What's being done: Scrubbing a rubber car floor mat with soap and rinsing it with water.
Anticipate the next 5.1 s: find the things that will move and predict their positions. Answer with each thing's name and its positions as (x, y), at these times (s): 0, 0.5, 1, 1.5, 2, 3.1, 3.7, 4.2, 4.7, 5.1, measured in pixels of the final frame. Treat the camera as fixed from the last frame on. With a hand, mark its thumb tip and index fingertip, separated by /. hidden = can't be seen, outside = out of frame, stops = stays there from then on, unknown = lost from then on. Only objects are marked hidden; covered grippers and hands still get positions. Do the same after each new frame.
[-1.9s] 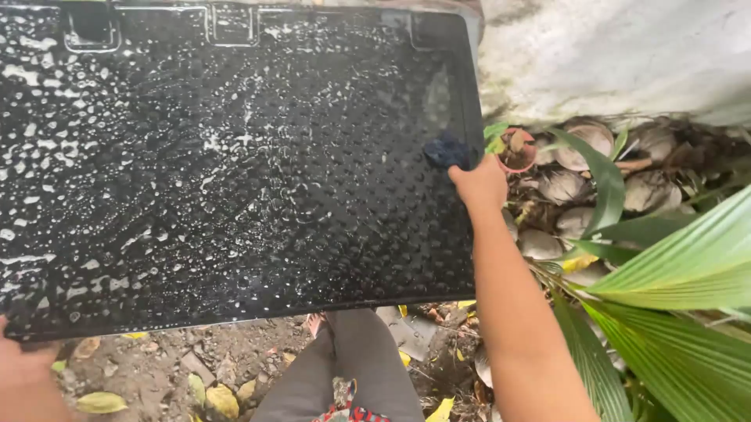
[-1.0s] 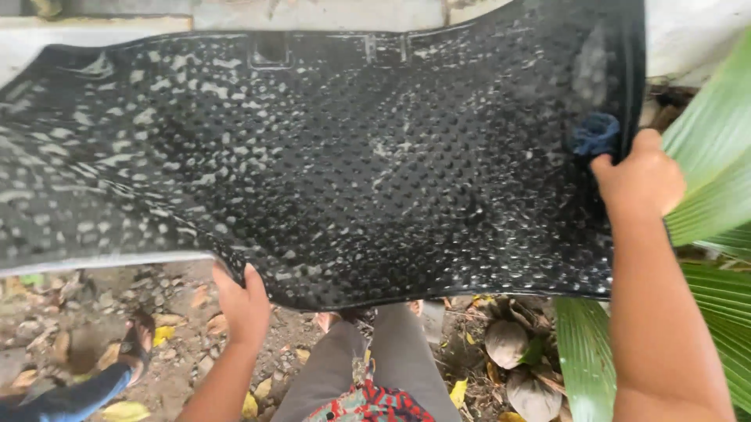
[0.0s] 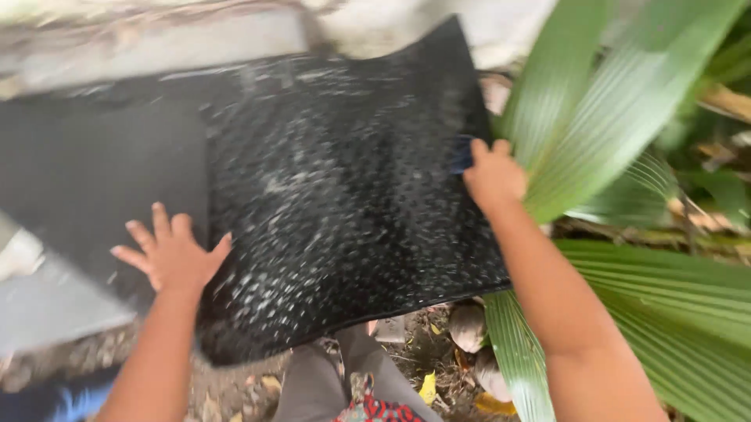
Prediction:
black rubber car floor mat: (252, 199) (224, 189) (206, 184) (201, 178) (204, 178) (194, 172) (197, 168) (197, 166) (196, 162) (198, 158)
dark blue scrubbing cloth: (464, 155) (422, 207) (324, 230) (344, 276) (347, 233) hidden hidden hidden (279, 83) (285, 59)
left hand: (226, 238)/(187, 225) (275, 222)/(224, 160) (273, 234)/(228, 161) (271, 235)/(227, 154) (268, 236)/(225, 152) (272, 238)/(227, 156) (272, 241)/(226, 156) (271, 244)/(227, 158) (272, 235)/(222, 157) (273, 236)/(225, 158)
right hand: (475, 170)/(477, 149) (428, 214)/(432, 203) (324, 242)/(326, 236) (342, 290)/(349, 278) (339, 247)/(344, 237) (294, 131)/(292, 122) (309, 123)/(306, 115) (280, 91)/(279, 93) (284, 78)/(284, 92) (277, 85)/(274, 80)

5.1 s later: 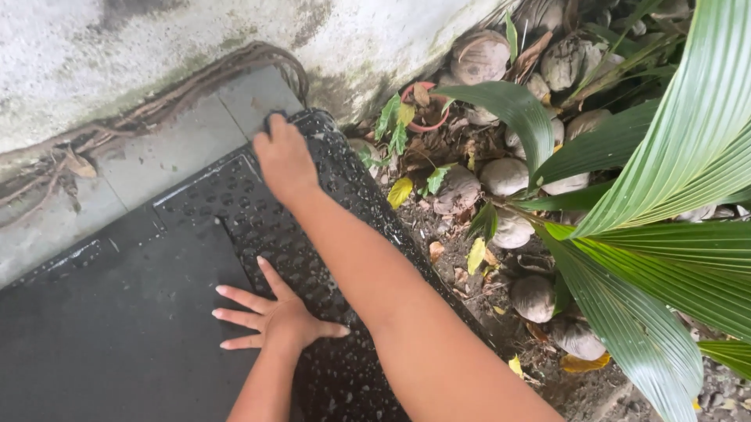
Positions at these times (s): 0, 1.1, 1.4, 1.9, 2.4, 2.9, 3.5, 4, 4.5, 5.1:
black rubber car floor mat: (229, 287) (226, 287) (231, 291) (232, 287) (227, 292) (227, 296) (239, 307) (245, 322) (228, 336) (247, 325)
dark blue scrubbing cloth: (273, 122) (291, 140) (326, 147) (321, 145) (315, 142) (352, 236) (381, 371) (396, 345) (369, 262) (380, 382)
left hand: (347, 338)/(256, 270) (348, 338)/(255, 270) (351, 340)/(256, 273) (350, 343)/(256, 277) (349, 339)/(257, 274) (343, 344)/(257, 269) (340, 338)/(252, 263) (314, 349)/(251, 283) (259, 397)/(220, 340) (270, 364)/(221, 330)
right hand: (275, 154)/(270, 152) (306, 140)/(296, 139) (334, 169)/(325, 173) (321, 166)/(310, 171) (326, 147)/(326, 151) (350, 239)/(350, 224) (389, 376)/(381, 361) (406, 351)/(404, 338) (380, 257)/(380, 258) (391, 398)/(387, 394)

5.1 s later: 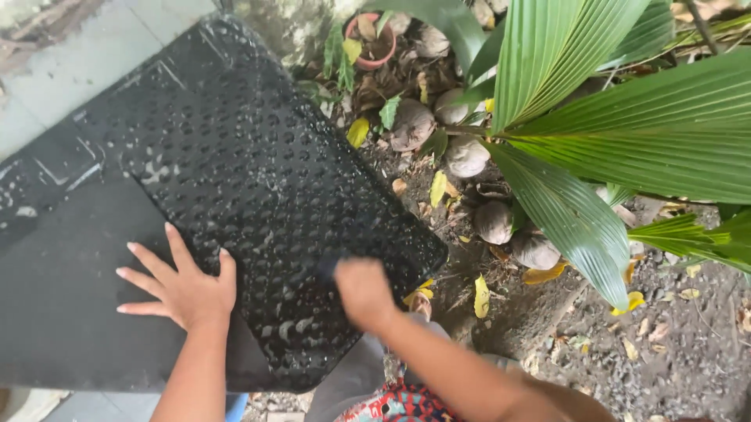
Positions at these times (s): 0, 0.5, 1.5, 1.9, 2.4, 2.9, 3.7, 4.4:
black rubber car floor mat: (194, 223) (187, 216) (170, 232) (166, 241) (172, 233) (182, 222) (189, 218) (196, 209)
dark blue scrubbing cloth: (334, 270) (394, 277) (288, 160) (282, 218) (276, 156) (271, 102) (169, 87) (153, 83)
left hand: (222, 257)/(167, 229) (223, 253)/(168, 228) (218, 254)/(154, 236) (293, 265)/(293, 219) (231, 192)/(215, 174) (275, 102)/(267, 107) (155, 95)/(163, 74) (149, 103)/(158, 97)
right hand: (345, 281)/(343, 280) (409, 272)/(407, 272) (294, 163)/(298, 169) (274, 238)/(270, 206) (263, 348)/(232, 288) (263, 328)/(241, 275) (265, 328)/(230, 279) (264, 328)/(230, 278)

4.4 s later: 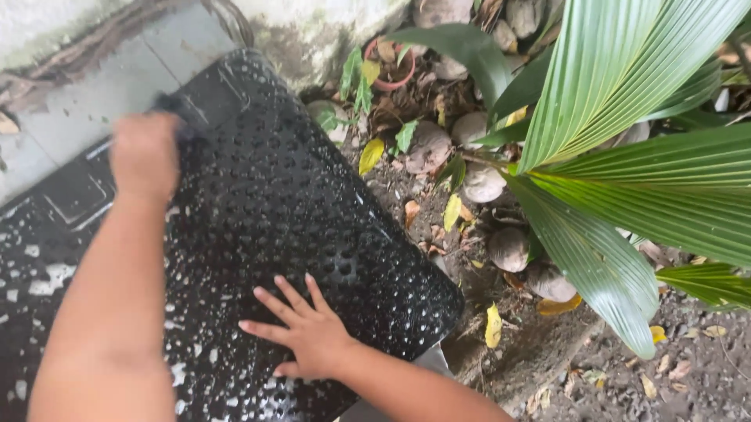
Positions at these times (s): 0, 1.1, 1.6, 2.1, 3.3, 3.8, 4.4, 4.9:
black rubber car floor mat: (211, 252) hidden hidden (216, 267) (269, 286) (266, 272) (242, 278) (234, 278)
dark blue scrubbing cloth: (176, 121) (379, 276) (407, 300) (468, 287) (428, 299) (450, 297) (387, 342) (456, 292)
right hand: (275, 381)/(242, 326) (376, 297)/(372, 278) (414, 309)/(406, 292) (473, 290)/(471, 283) (437, 309)/(440, 306) (450, 308)/(454, 305) (403, 328)/(402, 329) (470, 296)/(480, 282)

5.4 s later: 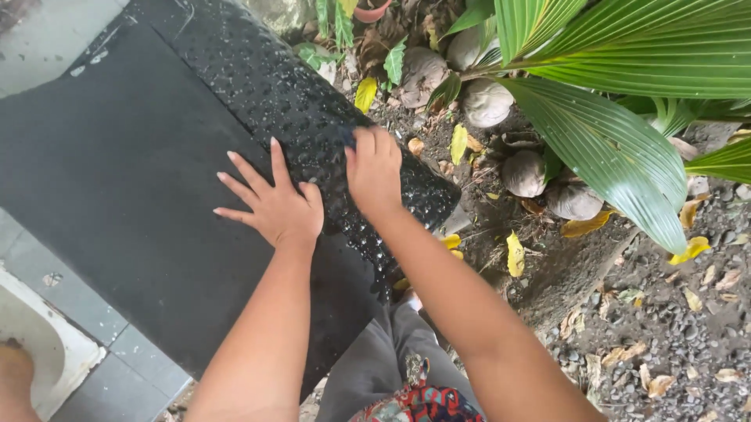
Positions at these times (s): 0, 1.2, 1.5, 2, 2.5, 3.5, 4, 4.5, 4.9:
black rubber car floor mat: (205, 193) (184, 161) (182, 169) (181, 178) (186, 186) (196, 179) (217, 175) stops
dark blue scrubbing cloth: (345, 138) hidden hidden hidden (355, 139) (418, 202) (399, 244) (430, 208) (434, 208)
left hand: (300, 188)/(272, 144) (307, 175)/(268, 133) (308, 175)/(266, 131) (310, 175)/(266, 133) (306, 174)/(264, 132) (286, 173)/(258, 133) stops
right hand: (345, 155)/(355, 141) (283, 93)/(288, 83) (315, 121)/(319, 119) (290, 96)/(291, 76) (354, 154)/(365, 148) (415, 213)/(425, 214) (400, 247)/(402, 244) (435, 216)/(433, 210) (433, 224)/(432, 217)

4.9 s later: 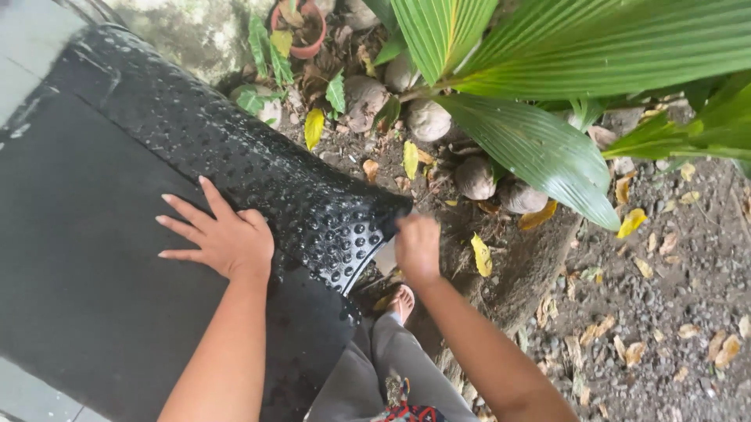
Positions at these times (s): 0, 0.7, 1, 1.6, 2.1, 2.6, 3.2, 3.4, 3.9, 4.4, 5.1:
black rubber car floor mat: (164, 229) (166, 228) (174, 227) (228, 212) (198, 237) (197, 246) (252, 201) (251, 198) (233, 213) (258, 204) (249, 202)
dark blue scrubbing cloth: (392, 223) (405, 210) (408, 217) (451, 195) (426, 189) (452, 159) (510, 108) (513, 100) (472, 137) (498, 116) (429, 104)
left hand: (239, 217)/(201, 181) (242, 216)/(202, 181) (240, 212)/(202, 179) (375, 194)/(292, 163) (413, 203)/(418, 185) (411, 212)/(418, 223) (459, 140)/(463, 98) (450, 144)/(451, 97) (448, 155)/(460, 132) (488, 88)/(422, 100) (455, 166)/(409, 128)
right hand: (394, 239)/(392, 232) (405, 218)/(408, 209) (408, 185)/(400, 200) (424, 201)/(448, 195) (408, 189)/(418, 190) (443, 147)/(445, 155) (490, 113)/(508, 94) (485, 108)/(506, 91) (470, 103)/(472, 117) (488, 128)/(490, 116) (425, 107)/(424, 106)

